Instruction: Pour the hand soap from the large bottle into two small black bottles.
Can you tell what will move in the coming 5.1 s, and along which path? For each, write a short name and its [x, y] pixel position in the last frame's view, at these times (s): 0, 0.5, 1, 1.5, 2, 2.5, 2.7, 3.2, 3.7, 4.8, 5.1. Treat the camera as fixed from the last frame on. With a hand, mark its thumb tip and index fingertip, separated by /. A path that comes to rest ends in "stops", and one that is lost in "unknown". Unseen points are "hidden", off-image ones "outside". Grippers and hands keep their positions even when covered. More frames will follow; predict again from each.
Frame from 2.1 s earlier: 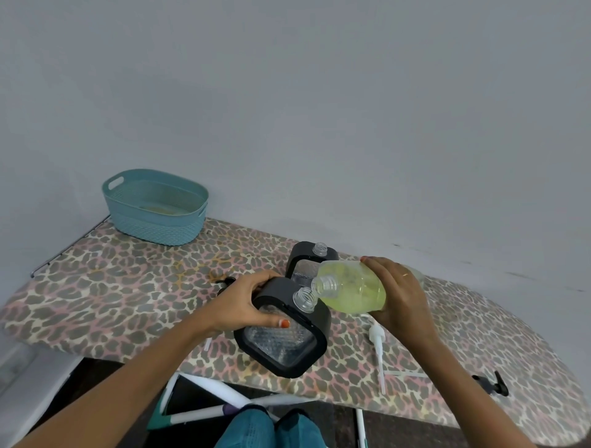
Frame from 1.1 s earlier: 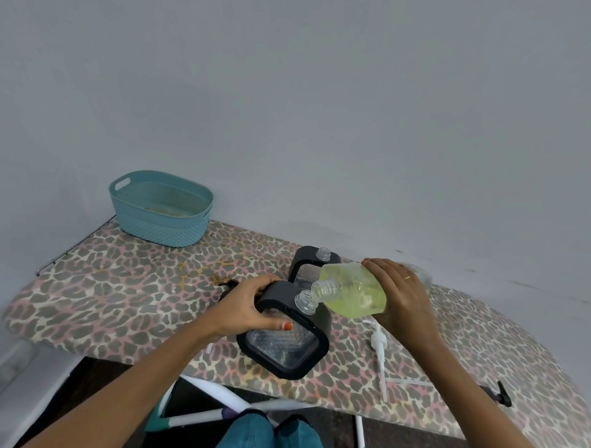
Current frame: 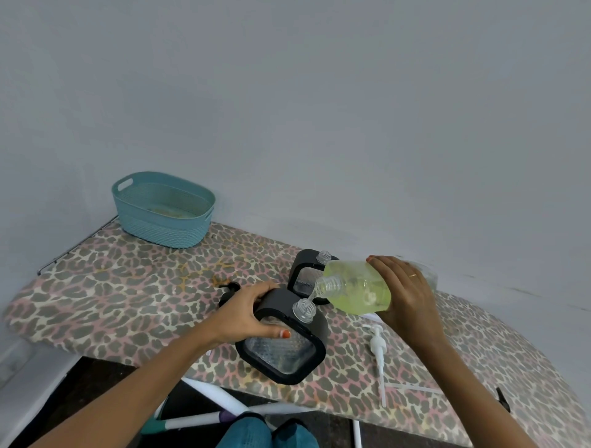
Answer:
right hand: [360, 302]/[369, 259] [363, 301]/[370, 258] [365, 299]/[372, 257] [367, 299]/[373, 257] [378, 295]/[374, 256] [381, 294]/[376, 254] [381, 293]/[377, 255] [384, 293]/[376, 254] [383, 295]/[376, 255] [385, 291]/[378, 253] [386, 289]/[378, 252]

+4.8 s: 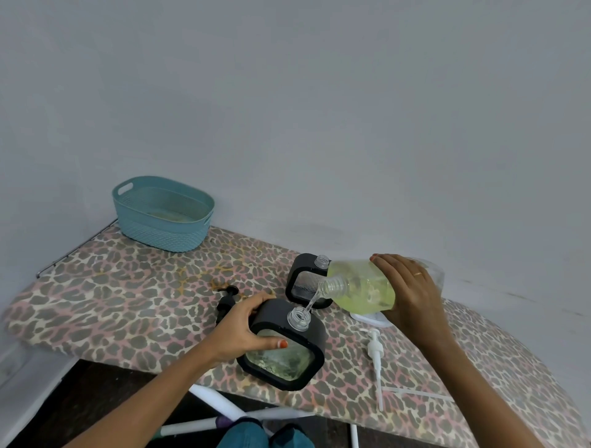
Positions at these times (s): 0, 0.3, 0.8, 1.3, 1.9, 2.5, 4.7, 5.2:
large clear bottle of yellow soap: [380, 285] [381, 285] [380, 284] [379, 284] [380, 284] [381, 285] [374, 342] [374, 341]
small black square bottle: [282, 345] [282, 345] [281, 345] [282, 345] [284, 345] [286, 346] [253, 244] [246, 258]
left hand: [292, 342]/[286, 306] [292, 343]/[286, 306] [292, 344]/[285, 306] [292, 343]/[286, 307] [292, 342]/[286, 306] [294, 343]/[288, 307] [250, 243]/[244, 220] [243, 258]/[241, 234]
right hand: [381, 294]/[374, 257] [383, 293]/[374, 256] [377, 292]/[373, 256] [377, 293]/[372, 256] [378, 290]/[373, 256] [382, 294]/[373, 257] [355, 335]/[375, 329] unknown

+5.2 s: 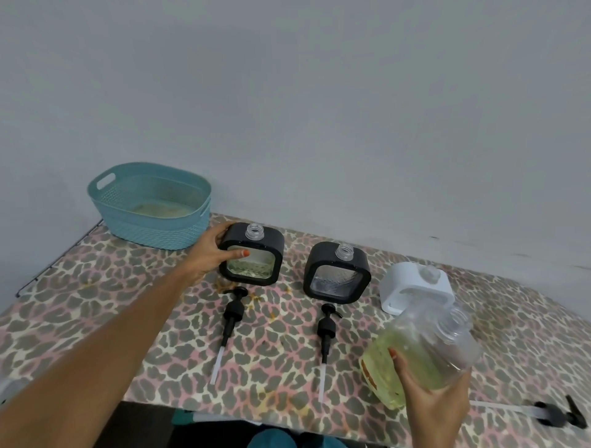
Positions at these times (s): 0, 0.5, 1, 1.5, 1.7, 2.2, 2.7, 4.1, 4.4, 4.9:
large clear bottle of yellow soap: [418, 355] [418, 354] [414, 355] [414, 355] [415, 357] [417, 354] [416, 348] [413, 337] [412, 332] [412, 322]
small black square bottle: [337, 272] [337, 272] [337, 272] [335, 273] [339, 274] [328, 272] [299, 341] [306, 384] [307, 387] [308, 394]
left hand: [249, 254]/[243, 224] [251, 255]/[240, 223] [299, 254]/[299, 234] [336, 283]/[318, 245] [339, 281]/[323, 249] [328, 278]/[310, 241] [309, 351]/[284, 294] [311, 389]/[308, 329] [314, 392]/[310, 335] [319, 404]/[310, 333]

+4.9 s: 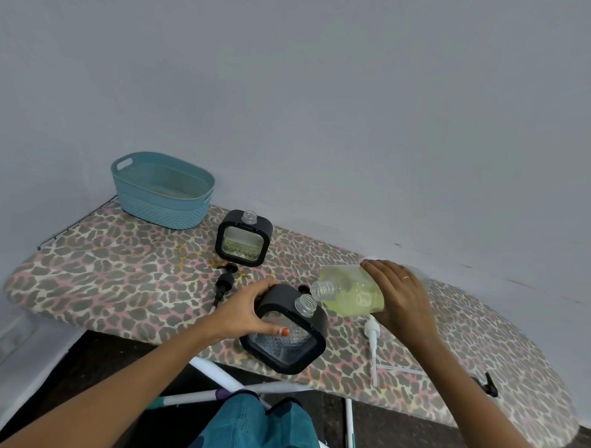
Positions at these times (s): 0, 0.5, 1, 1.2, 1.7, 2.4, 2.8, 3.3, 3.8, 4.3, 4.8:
large clear bottle of yellow soap: [368, 290] [369, 289] [371, 287] [372, 286] [376, 283] [379, 280] [380, 280] [382, 279] [386, 278] stops
right hand: [358, 304]/[364, 262] [360, 304]/[364, 262] [363, 299]/[366, 259] [364, 298]/[367, 259] [366, 293]/[371, 256] [367, 294]/[372, 253] [370, 292]/[375, 253] [374, 293]/[376, 252] [380, 291]/[379, 250] stops

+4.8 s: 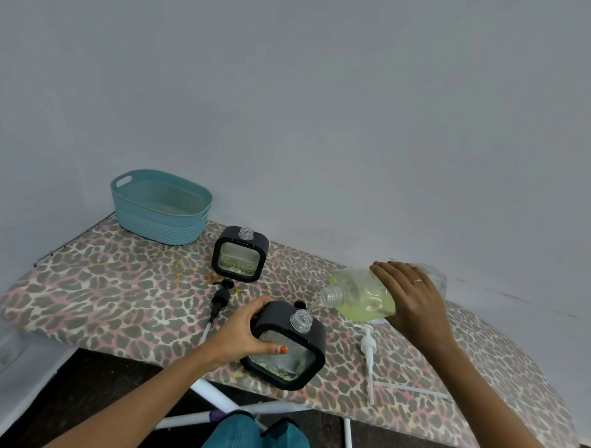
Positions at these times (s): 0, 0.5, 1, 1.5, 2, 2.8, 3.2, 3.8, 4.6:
large clear bottle of yellow soap: [382, 293] [383, 293] [385, 293] [386, 293] [386, 293] [389, 291] [390, 292] [391, 292] [371, 308]
left hand: [288, 350]/[285, 307] [287, 348]/[286, 308] [287, 348]/[286, 309] [294, 351]/[287, 308] [293, 353]/[286, 311] [296, 352]/[289, 311] stops
right hand: [377, 304]/[374, 266] [378, 304]/[375, 266] [379, 309]/[375, 267] [383, 307]/[377, 266] [384, 307]/[377, 266] [390, 306]/[379, 265] [392, 307]/[380, 266] [393, 306]/[381, 265] [367, 337]/[367, 283]

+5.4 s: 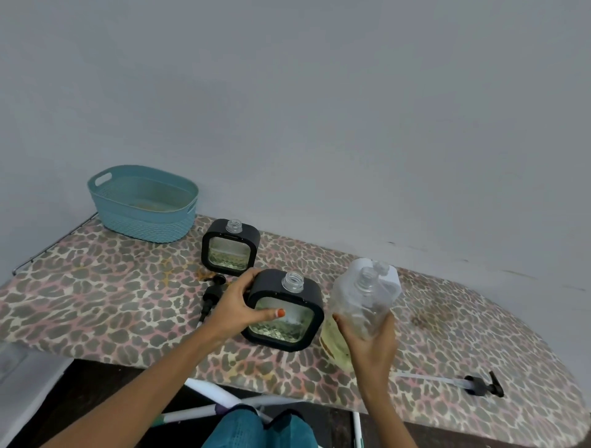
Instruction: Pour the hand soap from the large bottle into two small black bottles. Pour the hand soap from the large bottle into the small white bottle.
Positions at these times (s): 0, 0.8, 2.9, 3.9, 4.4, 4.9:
large clear bottle of yellow soap: [358, 316] [364, 327] [366, 322] [364, 325] [361, 302] [363, 303]
small black square bottle: [284, 310] [309, 256] [307, 264] stops
small white square bottle: [374, 279] [374, 279] [380, 275] [294, 285] [276, 323] [281, 344]
left hand: [288, 314]/[277, 277] [309, 257]/[299, 231] [376, 283]/[364, 258] [293, 287]/[288, 257] [277, 329]/[273, 296] [284, 347]/[287, 305]
right hand: [333, 314]/[369, 300] [341, 325]/[376, 313] [348, 320]/[379, 308] [338, 325]/[375, 314] [340, 320]/[374, 281] [351, 315]/[369, 275]

